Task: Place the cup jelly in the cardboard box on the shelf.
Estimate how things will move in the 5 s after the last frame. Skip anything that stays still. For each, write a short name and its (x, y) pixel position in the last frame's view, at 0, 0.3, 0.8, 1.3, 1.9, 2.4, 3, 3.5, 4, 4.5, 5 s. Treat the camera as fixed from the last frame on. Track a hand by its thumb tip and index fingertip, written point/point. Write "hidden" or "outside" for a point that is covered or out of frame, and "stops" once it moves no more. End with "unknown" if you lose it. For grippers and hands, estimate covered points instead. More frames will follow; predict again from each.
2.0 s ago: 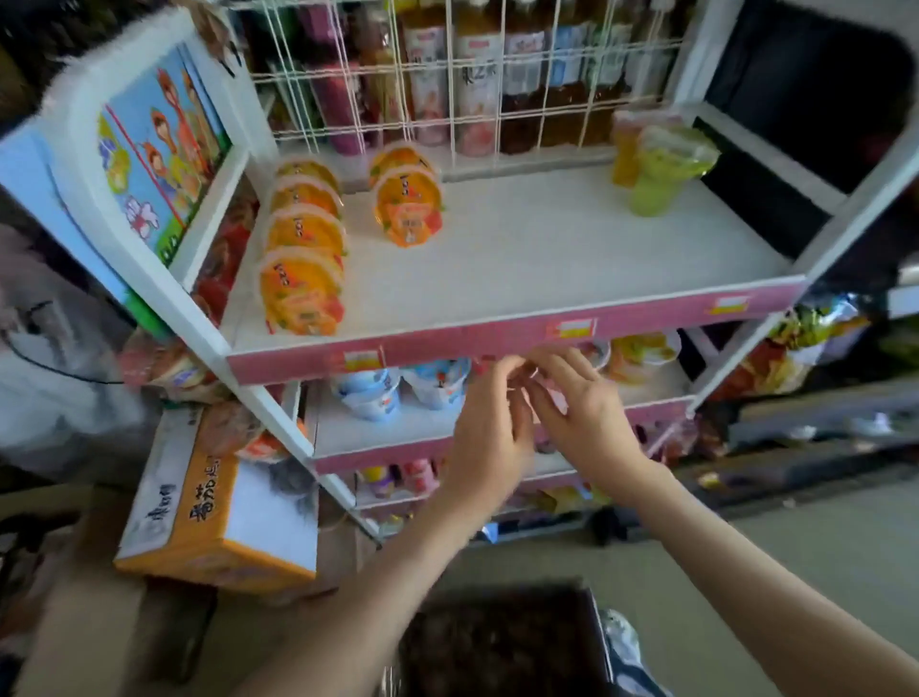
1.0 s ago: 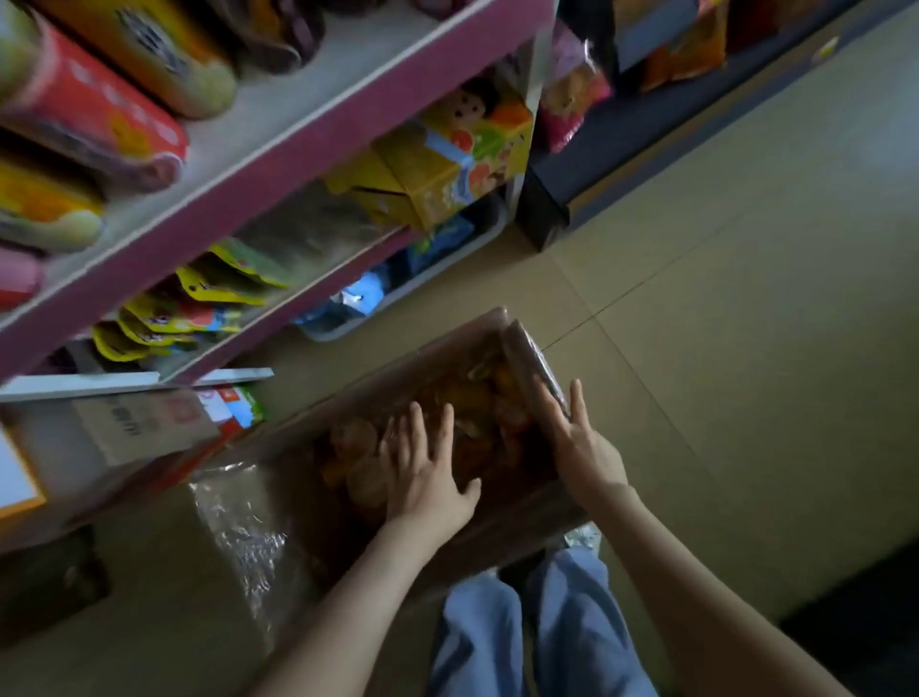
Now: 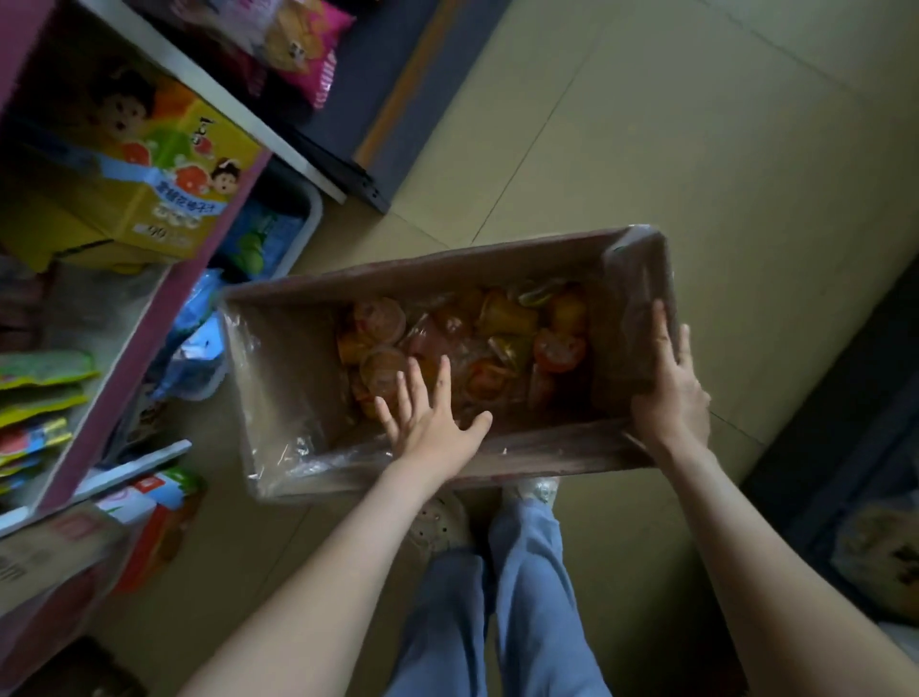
cardboard box: (452, 359) (548, 342) (527, 318) (544, 342) stops
orange jelly cup: (485, 381) (485, 381) (485, 381) (485, 381) (485, 381) (567, 340) (585, 339) (567, 334) (635, 336) hidden hidden
left hand: (489, 410)/(444, 353) (505, 396)/(474, 336) (563, 409)/(559, 347) (511, 376)/(508, 321) (495, 350)/(514, 294) (493, 355)/(522, 294) (542, 376)/(555, 327) (530, 371)/(534, 323) (575, 361)/(578, 325) unknown
right hand: (661, 394)/(662, 304) (726, 440)/(781, 355) (704, 461)/(778, 390) (587, 411)/(667, 356) (517, 378)/(535, 328) (529, 387)/(569, 339) (580, 364)/(609, 361) (548, 339)/(565, 317) (589, 340)/(577, 330) unknown

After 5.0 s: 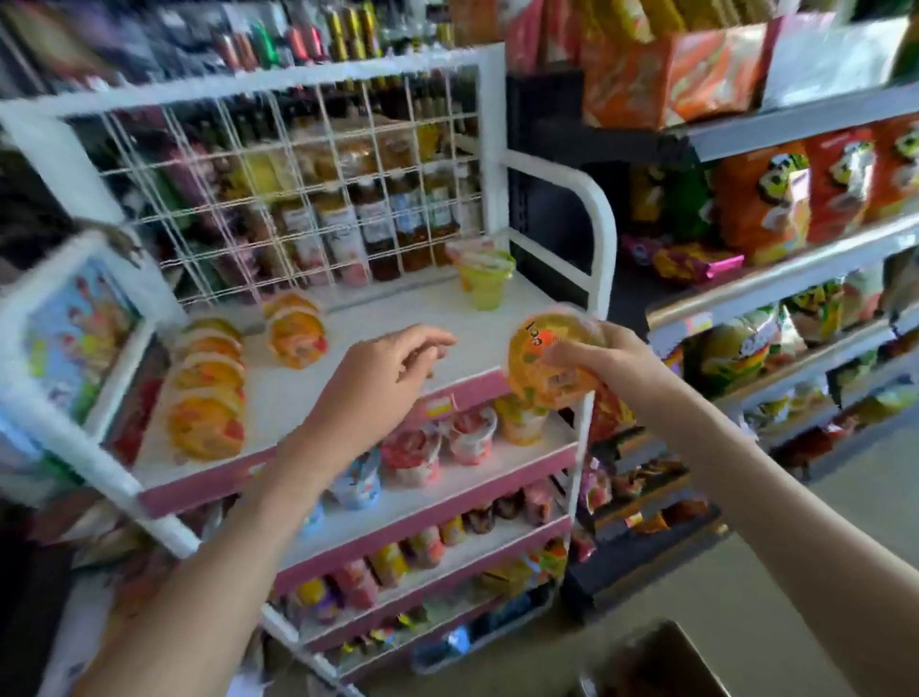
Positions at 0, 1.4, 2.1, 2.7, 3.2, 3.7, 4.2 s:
orange jelly cup: (553, 358) (309, 355) hidden hidden hidden hidden hidden
left hand: (433, 352)/(456, 342) (287, 325)/(285, 292) (741, 596)/(741, 561) outside outside/(618, 695) outside outside
right hand: (540, 352)/(543, 341) (311, 359)/(318, 323) (845, 655)/(861, 630) outside outside outside outside

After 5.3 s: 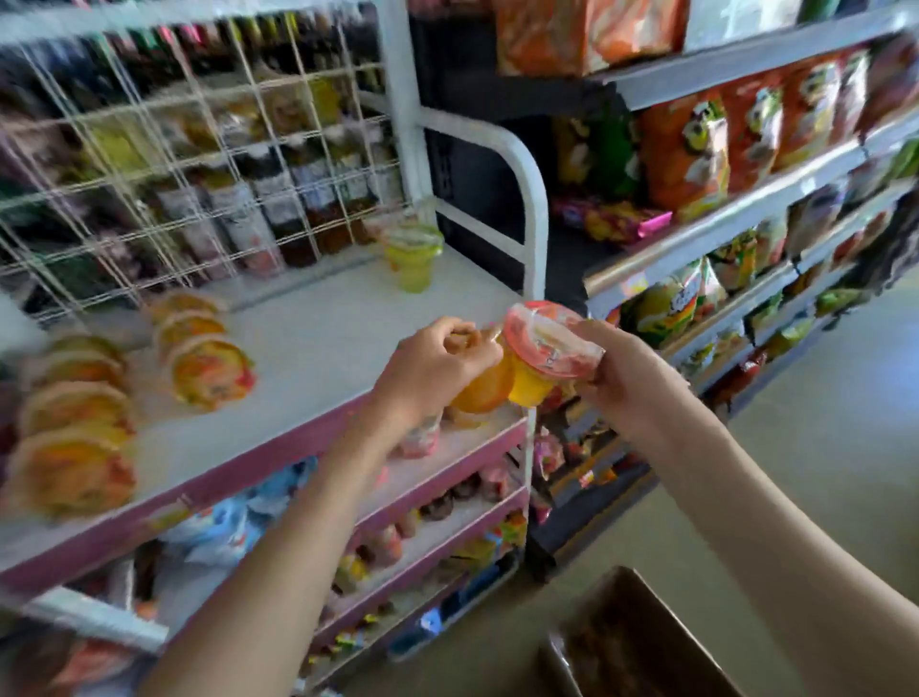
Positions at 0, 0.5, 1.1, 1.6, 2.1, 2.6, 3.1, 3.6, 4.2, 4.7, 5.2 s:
orange jelly cup: (481, 374) (284, 286) (272, 302) (223, 404) (215, 400) (207, 413) stops
yellow jelly cup with red lid: (546, 352) (439, 288) stops
left hand: (500, 343)/(490, 331) (305, 267)/(290, 247) (302, 325)/(265, 248) (227, 421)/(211, 357) (201, 384)/(185, 344) (82, 387)/(95, 376) (386, 418)/(391, 395) (663, 578)/(658, 553) outside outside outside
right hand: (567, 326)/(559, 329) (444, 266)/(443, 273) (304, 234)/(315, 211) (229, 398)/(193, 388) (233, 392)/(204, 351) (236, 405)/(213, 371) (432, 406)/(420, 377) (753, 627)/(757, 599) outside outside outside/(654, 696)

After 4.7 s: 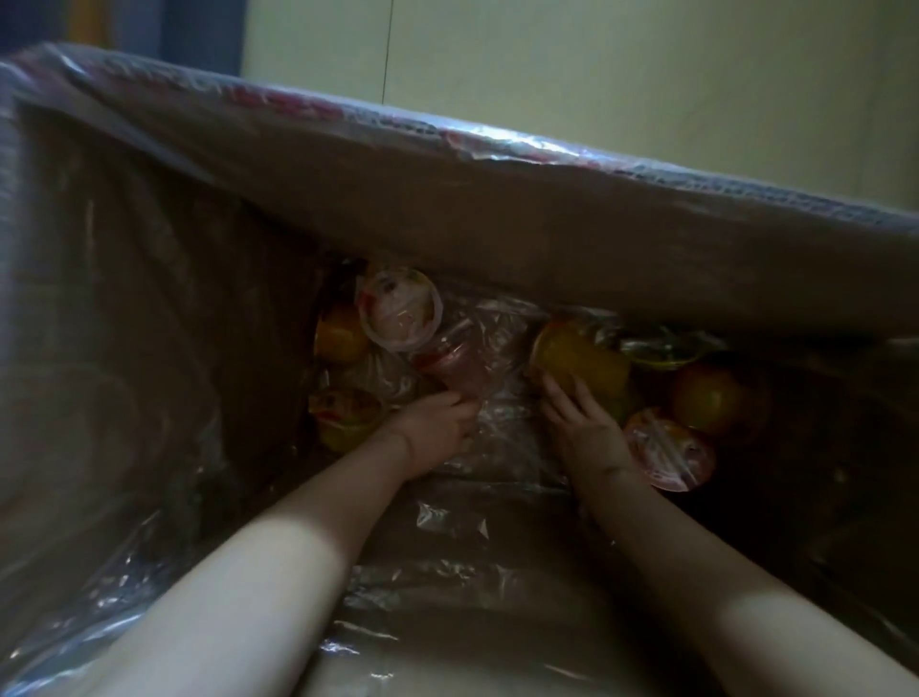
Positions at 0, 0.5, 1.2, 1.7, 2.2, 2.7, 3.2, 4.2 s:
orange jelly cup: (444, 414) (434, 416) (362, 383) hidden hidden hidden hidden hidden
orange jelly cup: (398, 308) (398, 308) (420, 312) hidden hidden hidden hidden hidden
left hand: (447, 439)/(476, 427) (449, 414)/(470, 404) (325, 373)/(333, 330) unknown
right hand: (549, 456)/(517, 398) (509, 439)/(502, 343) (461, 325)/(448, 316) unknown

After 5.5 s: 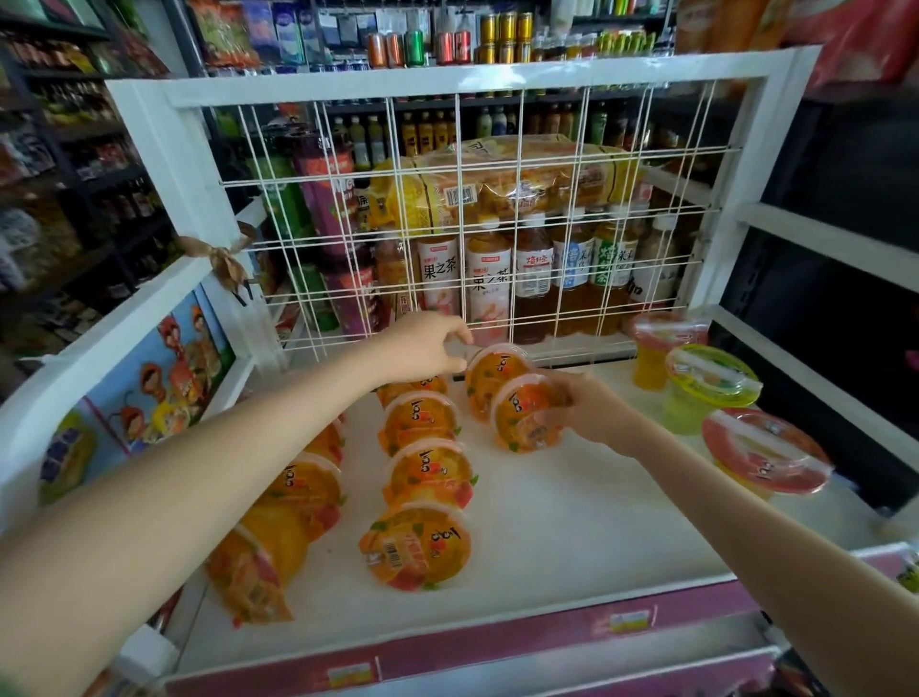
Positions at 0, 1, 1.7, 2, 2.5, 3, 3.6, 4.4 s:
orange jelly cup: (528, 412) (508, 411) stops
left hand: (474, 361)/(476, 339) (711, 482)/(721, 438) outside outside outside outside outside outside
right hand: (535, 417)/(524, 377) (686, 519)/(692, 457) outside outside outside outside outside outside

